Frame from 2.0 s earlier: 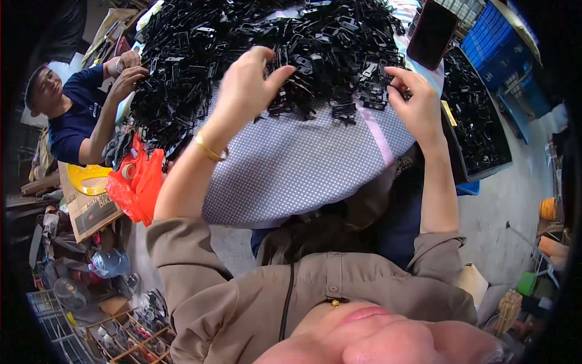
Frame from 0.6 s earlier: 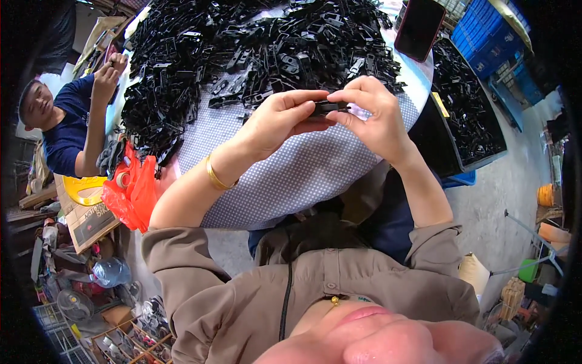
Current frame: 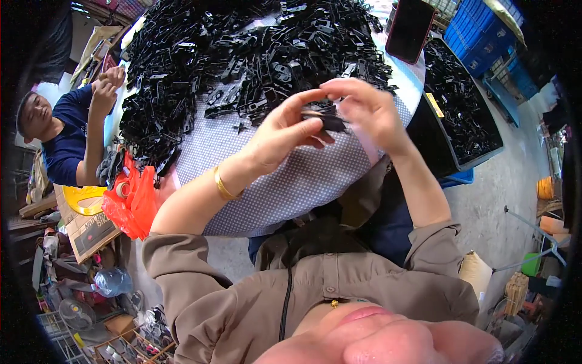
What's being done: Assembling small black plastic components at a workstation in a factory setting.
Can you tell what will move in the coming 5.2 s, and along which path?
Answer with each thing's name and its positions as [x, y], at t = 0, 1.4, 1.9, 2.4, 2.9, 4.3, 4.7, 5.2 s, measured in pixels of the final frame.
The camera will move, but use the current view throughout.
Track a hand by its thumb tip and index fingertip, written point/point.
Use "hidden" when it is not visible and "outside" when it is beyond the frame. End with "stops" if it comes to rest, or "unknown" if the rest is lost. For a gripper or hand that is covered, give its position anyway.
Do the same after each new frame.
black plastic clip body: [327, 122] [317, 122] [323, 116] [360, 182] [358, 184] hidden hidden hidden
left hand: [320, 120]/[324, 96] [316, 118]/[319, 102] [319, 119]/[324, 93] [346, 192]/[367, 169] [346, 194]/[367, 172] [337, 190]/[355, 179] [238, 75]/[228, 67] [223, 62]/[216, 55]
right hand: [341, 106]/[329, 95] [330, 131]/[316, 109] [339, 124]/[328, 106] [388, 35]/[433, 28] [392, 33]/[431, 23] [384, 101]/[386, 88] [344, 97]/[347, 85] [370, 97]/[373, 88]

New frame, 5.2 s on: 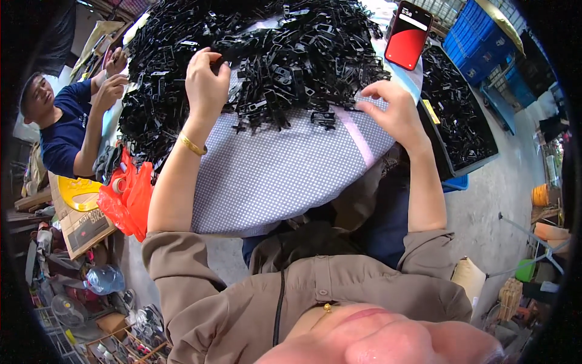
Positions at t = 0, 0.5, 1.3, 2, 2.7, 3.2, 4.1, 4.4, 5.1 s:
black plastic clip body: [218, 62] [316, 106] [315, 123] [332, 137] [334, 139] [339, 141] [325, 120] [320, 116] [316, 118]
black slotted plastic plate: hidden hidden hidden hidden hidden hidden [346, 77] [340, 107] [320, 109]
left hand: [222, 63]/[216, 56] [298, 109]/[308, 99] [308, 122]/[318, 115] [332, 141]/[339, 129] [338, 145]/[344, 136] [338, 143]/[345, 133] [308, 113]/[322, 108] [303, 111]/[317, 104] [313, 122]/[323, 112]
right hand: [366, 102]/[368, 93] [354, 136]/[354, 124] [340, 135]/[329, 123] [285, 59]/[280, 51] [234, 61]/[219, 53] [284, 24]/[289, 19] [352, 84]/[342, 66] [344, 118]/[335, 90] [326, 119]/[328, 108]

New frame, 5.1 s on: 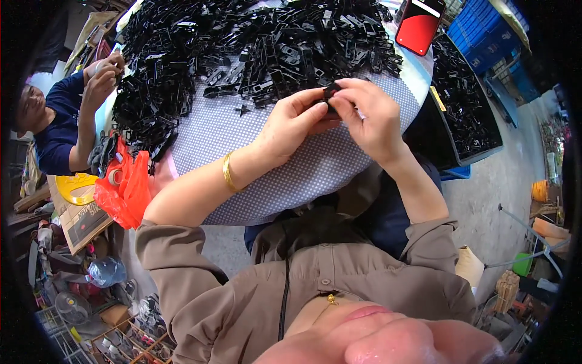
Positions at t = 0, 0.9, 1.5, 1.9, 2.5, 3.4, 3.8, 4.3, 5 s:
black plastic clip body: [327, 100] [327, 109] [360, 177] hidden hidden hidden hidden hidden hidden
black plastic clip body: hidden hidden hidden hidden [255, 67] [326, 111] [327, 113] [325, 110] [344, 108]
left hand: [324, 104]/[334, 94] [330, 111]/[330, 89] [276, 62]/[268, 54] [258, 80]/[245, 72] [255, 73]/[248, 54] [330, 121]/[335, 104] [335, 126]/[334, 100] [321, 104]/[332, 92] [330, 102]/[345, 95]
right hand: [338, 101]/[341, 90] [344, 119]/[339, 95] [385, 186]/[376, 166] [363, 103]/[365, 88] [360, 100]/[346, 82] [371, 113]/[370, 101] [359, 120]/[352, 113] [342, 120]/[335, 110] [331, 24]/[343, 19]

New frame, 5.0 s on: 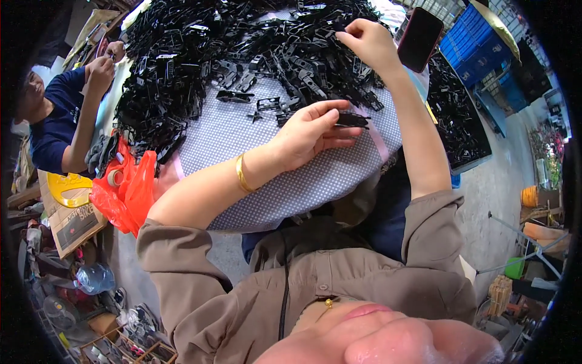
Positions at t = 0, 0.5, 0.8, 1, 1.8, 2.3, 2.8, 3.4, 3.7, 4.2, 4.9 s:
black plastic clip body: [349, 119] [345, 115] [344, 116] [347, 113] [346, 118] [371, 151] hidden hidden hidden hidden hidden
black plastic clip body: hidden hidden hidden hidden hidden hidden [249, 90] [329, 116] [331, 117] [351, 132] [335, 109]
black slotted plastic plate: hidden [357, 116] [372, 109] [363, 110] hidden hidden hidden hidden hidden hidden hidden
left hand: [338, 113]/[350, 107] [328, 107]/[342, 103] [330, 110]/[342, 104] [330, 110]/[342, 103] [343, 122]/[346, 99] [346, 149]/[358, 100] [239, 101]/[238, 90] [319, 98]/[335, 107] [324, 105]/[337, 104] [344, 124]/[352, 114] [322, 106]/[336, 98]
right hand: [338, 40]/[348, 36] [364, 125]/[356, 104] [362, 114]/[362, 96] [357, 112]/[355, 98] [348, 126]/[344, 111] [388, 153]/[378, 136] [380, 103]/[384, 94] [356, 125]/[351, 116] [350, 126]/[341, 118] [380, 54]/[383, 44] [365, 83]/[367, 92]

